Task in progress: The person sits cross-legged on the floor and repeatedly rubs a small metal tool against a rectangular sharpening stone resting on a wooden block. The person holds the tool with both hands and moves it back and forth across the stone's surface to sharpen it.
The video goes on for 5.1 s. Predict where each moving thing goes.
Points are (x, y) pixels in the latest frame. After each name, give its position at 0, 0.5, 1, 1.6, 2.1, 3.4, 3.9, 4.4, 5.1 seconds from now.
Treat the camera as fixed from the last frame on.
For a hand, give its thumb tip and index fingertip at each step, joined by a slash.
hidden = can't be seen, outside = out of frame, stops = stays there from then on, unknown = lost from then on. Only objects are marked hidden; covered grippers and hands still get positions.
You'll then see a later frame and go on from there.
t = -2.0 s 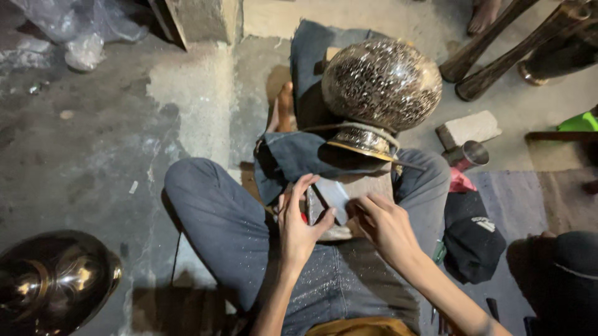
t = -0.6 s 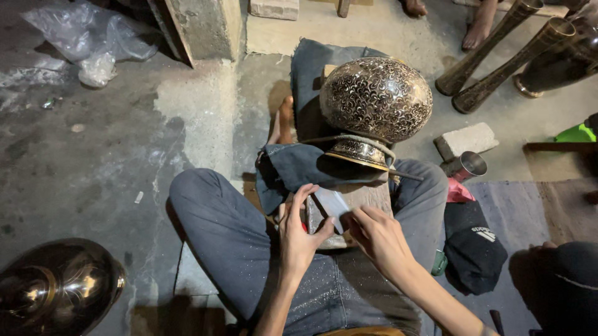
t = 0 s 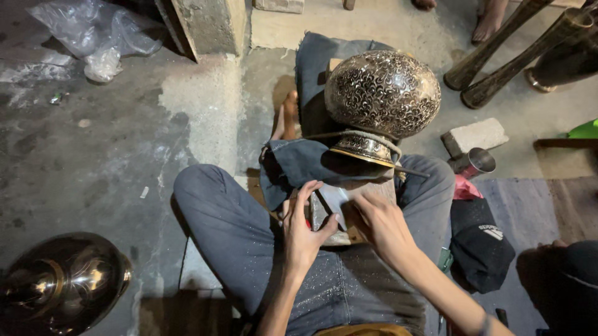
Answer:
small metal engraving chisel: (351, 211) (351, 210) (375, 236) (408, 246) (420, 252) (413, 249) (422, 263) (427, 270) (360, 215)
small red-handled tool: (308, 225) (308, 224) (339, 221) hidden hidden hidden hidden hidden (305, 225)
left hand: (337, 217)/(313, 180) (335, 218)/(313, 180) (342, 229)/(345, 205) (405, 250)/(397, 237) (417, 252)/(414, 239) (399, 242)/(404, 231) (418, 263)/(416, 249) (424, 268)/(419, 254) (331, 219)/(315, 194)
right hand: (353, 216)/(355, 206) (351, 214)/(354, 206) (372, 244)/(378, 232) (422, 255)/(423, 236) (430, 257)/(433, 239) (424, 244)/(436, 239) (421, 265)/(438, 249) (427, 268)/(441, 256) (365, 221)/(363, 212)

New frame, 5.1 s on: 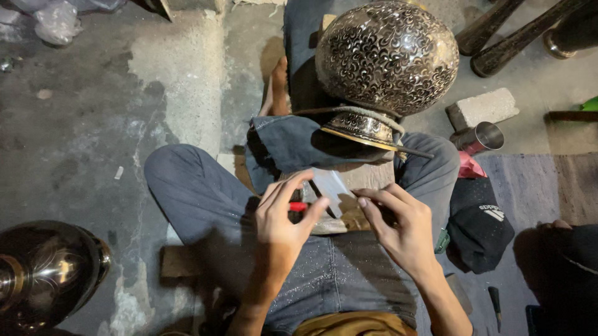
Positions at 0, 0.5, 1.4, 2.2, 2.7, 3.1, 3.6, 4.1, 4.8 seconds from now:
small metal engraving chisel: (358, 195) (347, 188) hidden (354, 188) hidden hidden hidden hidden hidden
left hand: (326, 201)/(309, 172) (336, 205)/(310, 160) stops
right hand: (363, 202)/(361, 192) (356, 199)/(351, 187) (362, 208)/(361, 196) (357, 194)/(357, 183) (353, 198)/(352, 182) (354, 195)/(353, 182) (357, 199)/(355, 185) (346, 195)/(350, 182) (351, 196)/(353, 184)

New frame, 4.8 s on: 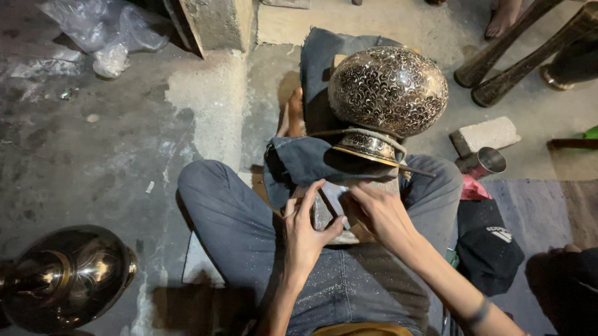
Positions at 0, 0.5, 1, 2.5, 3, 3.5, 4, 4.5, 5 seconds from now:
small metal engraving chisel: hidden hidden hidden (379, 249) (405, 267) (387, 224) (359, 204) (353, 204) (350, 203)
small red-handled tool: hidden hidden hidden hidden (364, 224) (318, 210) (312, 216) hidden hidden
left hand: (343, 219)/(322, 181) (341, 221)/(320, 182) (342, 220)/(321, 181) (364, 240)/(364, 220) (405, 266)/(395, 246) (339, 215)/(334, 197) (342, 219)/(319, 180) stops
right hand: (359, 216)/(360, 204) (359, 219)/(360, 204) (359, 217)/(363, 206) (372, 252)/(373, 239) (417, 284)/(401, 259) (375, 226)/(384, 211) (362, 211)/(361, 199) (358, 216)/(356, 203) (364, 222)/(359, 208)

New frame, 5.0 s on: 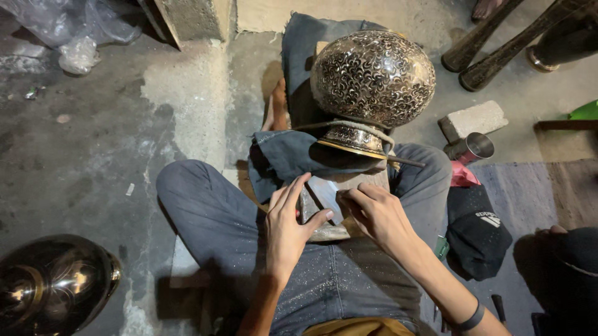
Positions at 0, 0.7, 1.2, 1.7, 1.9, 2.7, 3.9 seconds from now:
small metal engraving chisel: (340, 194) hidden hidden hidden hidden (345, 206) (345, 207)
left hand: (332, 212)/(306, 174) (331, 211)/(306, 173) (332, 211)/(307, 173) (332, 211)/(309, 172) (332, 210)/(308, 172) (331, 211)/(308, 173) (318, 204)/(308, 180)
right hand: (355, 213)/(349, 199) (347, 209)/(344, 197) (345, 208)/(345, 197) (348, 209)/(351, 200) (347, 208)/(346, 195) (350, 213)/(349, 201) (337, 211)/(341, 199)

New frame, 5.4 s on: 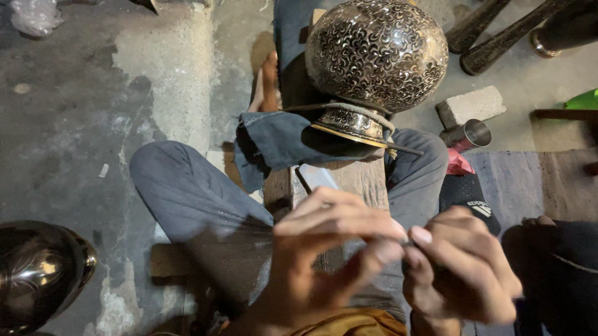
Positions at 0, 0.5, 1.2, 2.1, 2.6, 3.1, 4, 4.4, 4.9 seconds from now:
small metal engraving chisel: (408, 243) (399, 247) (416, 280) (357, 184) (336, 186) (336, 186) hidden hidden hidden
left hand: (396, 245)/(392, 226) (379, 226)/(391, 225) (418, 287)/(416, 265) (310, 182)/(300, 165) (324, 205)/(303, 157) stops
right hand: (409, 237)/(429, 226) (406, 257)/(410, 238) (423, 289)/(432, 265) (360, 189)/(358, 182) (343, 195)/(340, 182) (345, 201)/(340, 185) (340, 199)/(338, 182) (340, 195)/(338, 180) (337, 204)/(337, 191)

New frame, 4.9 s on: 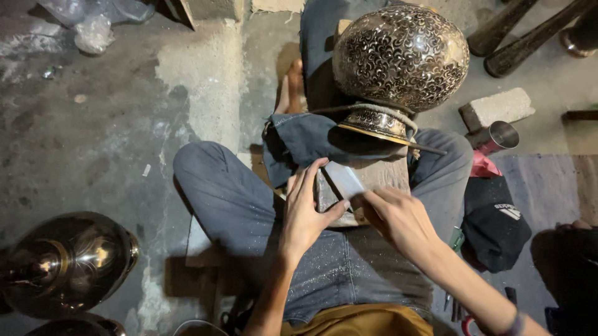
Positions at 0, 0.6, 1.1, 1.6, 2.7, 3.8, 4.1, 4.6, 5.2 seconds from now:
small metal engraving chisel: hidden hidden hidden hidden hidden (370, 220) (393, 224) (410, 232) (363, 192)
small red-handled tool: hidden hidden hidden hidden (313, 203) (377, 205) (393, 206) (412, 213) (312, 203)
left hand: (346, 204)/(324, 158) (341, 206)/(322, 160) (344, 203)/(324, 159) (343, 203)/(324, 157) (343, 204)/(324, 157) (361, 224)/(357, 204) (388, 231)/(374, 212) (398, 239)/(390, 224) (340, 203)/(321, 168)
right hand: (359, 206)/(359, 193) (351, 203)/(351, 185) (356, 203)/(357, 190) (361, 200)/(356, 181) (359, 200)/(353, 179) (373, 224)/(377, 212) (397, 227)/(400, 211) (409, 228)/(423, 208) (361, 199)/(359, 187)

